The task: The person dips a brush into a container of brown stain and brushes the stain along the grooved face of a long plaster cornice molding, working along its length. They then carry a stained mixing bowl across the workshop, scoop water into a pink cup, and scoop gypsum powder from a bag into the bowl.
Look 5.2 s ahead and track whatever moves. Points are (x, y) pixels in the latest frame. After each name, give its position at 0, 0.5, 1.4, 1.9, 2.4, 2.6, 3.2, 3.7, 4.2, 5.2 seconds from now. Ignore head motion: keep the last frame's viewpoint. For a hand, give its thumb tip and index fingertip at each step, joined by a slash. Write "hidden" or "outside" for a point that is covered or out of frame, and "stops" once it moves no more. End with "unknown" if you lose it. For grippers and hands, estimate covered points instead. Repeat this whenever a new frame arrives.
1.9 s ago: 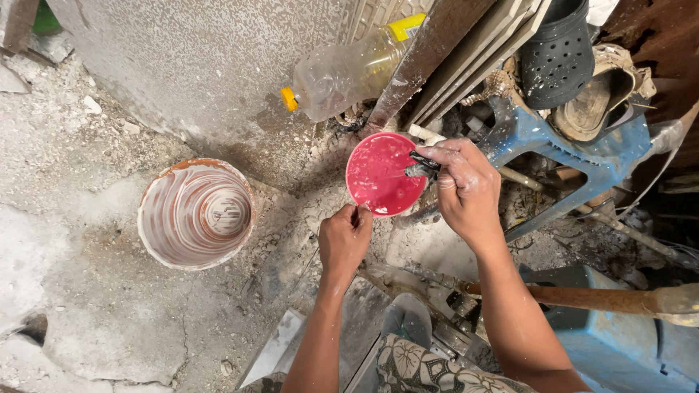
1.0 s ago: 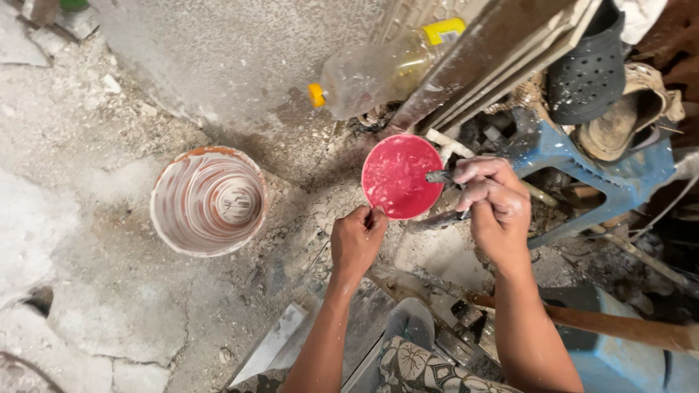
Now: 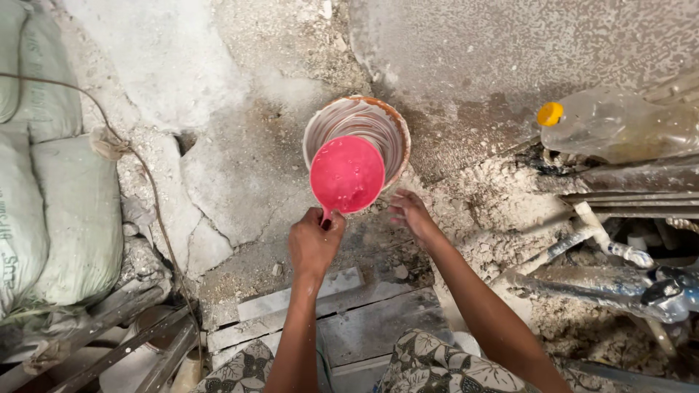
pink plastic cup with handle: (347, 175) (309, 177) (303, 146) (336, 145) (514, 210) (545, 239) (550, 235) (553, 235) (549, 231) (545, 231)
black tap handle: (662, 293) (662, 293) (662, 293) (653, 279) (644, 265) (640, 260) (651, 245) (656, 246) (657, 254) (662, 262)
left hand: (338, 212)/(327, 222) (311, 208)/(299, 218) (319, 184)/(309, 190) (344, 189)/(337, 185) (475, 238)/(464, 239) (506, 267)/(491, 264) (509, 267)/(492, 265) (513, 268)/(499, 268) (511, 264)/(497, 262) (510, 263)/(497, 263)
right hand: (393, 189)/(391, 184) (381, 179)/(375, 179) (390, 194)/(385, 182) (477, 245)/(473, 216) (628, 287)/(644, 265) (627, 249)/(645, 242) (647, 243)/(659, 241) (659, 250)/(659, 239) (672, 265)/(665, 247) (672, 272)/(661, 250)

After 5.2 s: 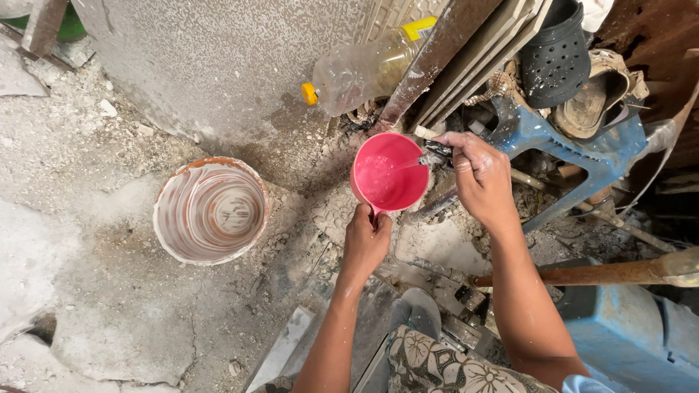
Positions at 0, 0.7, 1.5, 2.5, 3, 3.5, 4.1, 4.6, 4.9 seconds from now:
pink plastic cup with handle: (389, 172) (392, 172) (316, 179) (167, 195) hidden hidden hidden hidden hidden
plaster-stained orange mixing bowl: (212, 211) (212, 211) (212, 211) (212, 211) (212, 211) (212, 211) (203, 213) (200, 231) (203, 230)
black tap handle: (439, 148) (449, 157) (453, 167) (453, 167) (453, 167) (453, 167) (453, 167) hidden hidden
left hand: (384, 213)/(378, 220) (385, 212)/(380, 216) (313, 218)/(305, 223) (219, 233)/(203, 219) unknown
right hand: (457, 148)/(441, 138) (462, 163)/(451, 176) (453, 203)/(442, 216) (362, 194)/(353, 193) (404, 211)/(394, 203) (371, 207)/(361, 203) (224, 194)/(218, 165) (193, 194)/(212, 181) (181, 195)/(190, 179)

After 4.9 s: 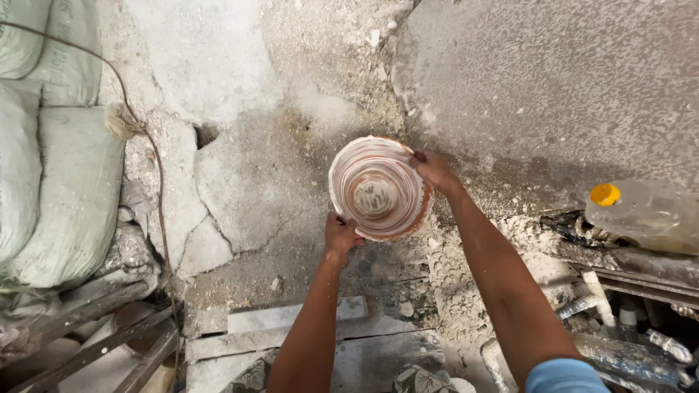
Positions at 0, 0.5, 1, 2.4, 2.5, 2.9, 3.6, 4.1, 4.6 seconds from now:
plaster-stained orange mixing bowl: (380, 189) (380, 280) hidden hidden hidden hidden hidden outside outside
left hand: (359, 210)/(349, 210) (314, 308)/(303, 311) unknown
right hand: (395, 153)/(403, 144) (455, 226)/(450, 236) unknown

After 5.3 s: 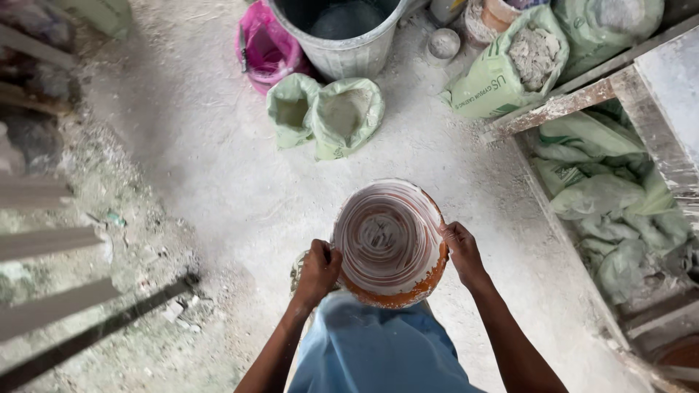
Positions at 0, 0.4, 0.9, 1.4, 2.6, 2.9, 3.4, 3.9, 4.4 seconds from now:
plaster-stained orange mixing bowl: (389, 243) (399, 210) (394, 165) (384, 159) stops
flat powder-covered scoop: hidden hidden hidden hidden (355, 129) (355, 128) (376, 128) (405, 167) (407, 144)
left hand: (337, 250)/(327, 253) (364, 206)/(356, 206) (381, 166)/(375, 166) (351, 175)/(358, 164) (329, 116)/(335, 104) (330, 118)/(334, 105) (351, 111)/(350, 99) (360, 160)/(361, 142) (344, 114)/(338, 99)
right hand: (443, 227)/(442, 237) (440, 205)/(437, 212) (417, 148)/(417, 156) (385, 135)/(389, 129) (348, 140)/(348, 145) (348, 119)/(341, 121) (370, 113)/(364, 110) (394, 162)/(396, 159) (396, 145)/(397, 141)

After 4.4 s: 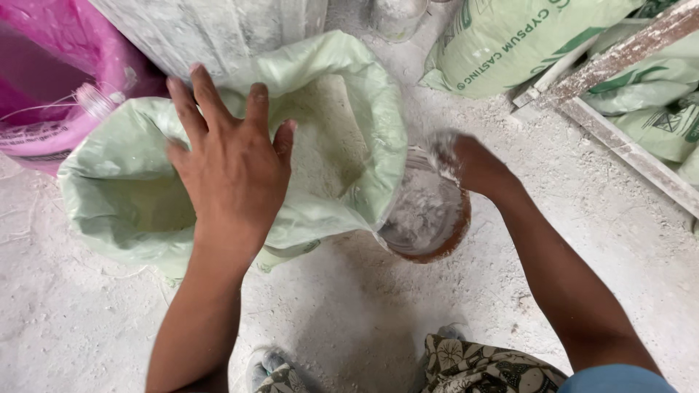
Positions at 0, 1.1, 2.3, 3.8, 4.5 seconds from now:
open green bag of gypsum powder: (328, 142) (279, 142) (319, 137) (307, 141) (305, 135)
flat powder-covered scoop: (437, 155) hidden (441, 181) (290, 158) (412, 158)
left hand: (289, 125)/(255, 84) (237, 113)/(242, 74) (367, 139)/(353, 150) (240, 107)/(243, 64) (367, 154)/(361, 132)
right hand: (414, 165)/(408, 158) (276, 149)/(291, 120) (412, 177)/(406, 167) (277, 189)/(274, 194) (397, 136)/(375, 139)

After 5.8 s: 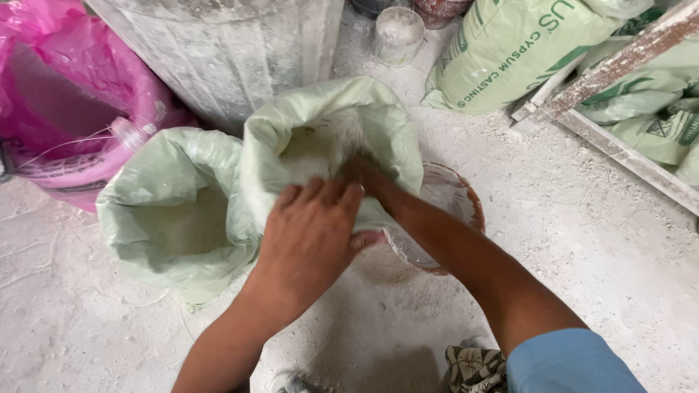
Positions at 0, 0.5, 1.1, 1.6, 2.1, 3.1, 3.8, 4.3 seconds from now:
open green bag of gypsum powder: (331, 158) (345, 167) (349, 166) (340, 144) (336, 161) (331, 158) (335, 156) (322, 165)
flat powder-covered scoop: hidden hidden (327, 181) (393, 175) (441, 215) hidden (372, 186) (447, 214)
left hand: (371, 224)/(342, 190) (286, 166)/(293, 134) (299, 156)/(298, 121) (391, 177)/(388, 146) (428, 189)/(425, 165) (343, 246)/(321, 237) (362, 232)/(352, 215) (370, 240)/(374, 221)
right hand: (327, 171)/(329, 169) (315, 154)/(313, 145) (316, 204)/(307, 205) (381, 137)/(351, 137) (433, 179)/(420, 182) (285, 183)/(280, 178) (354, 175)/(337, 176) (427, 195)/(419, 196)

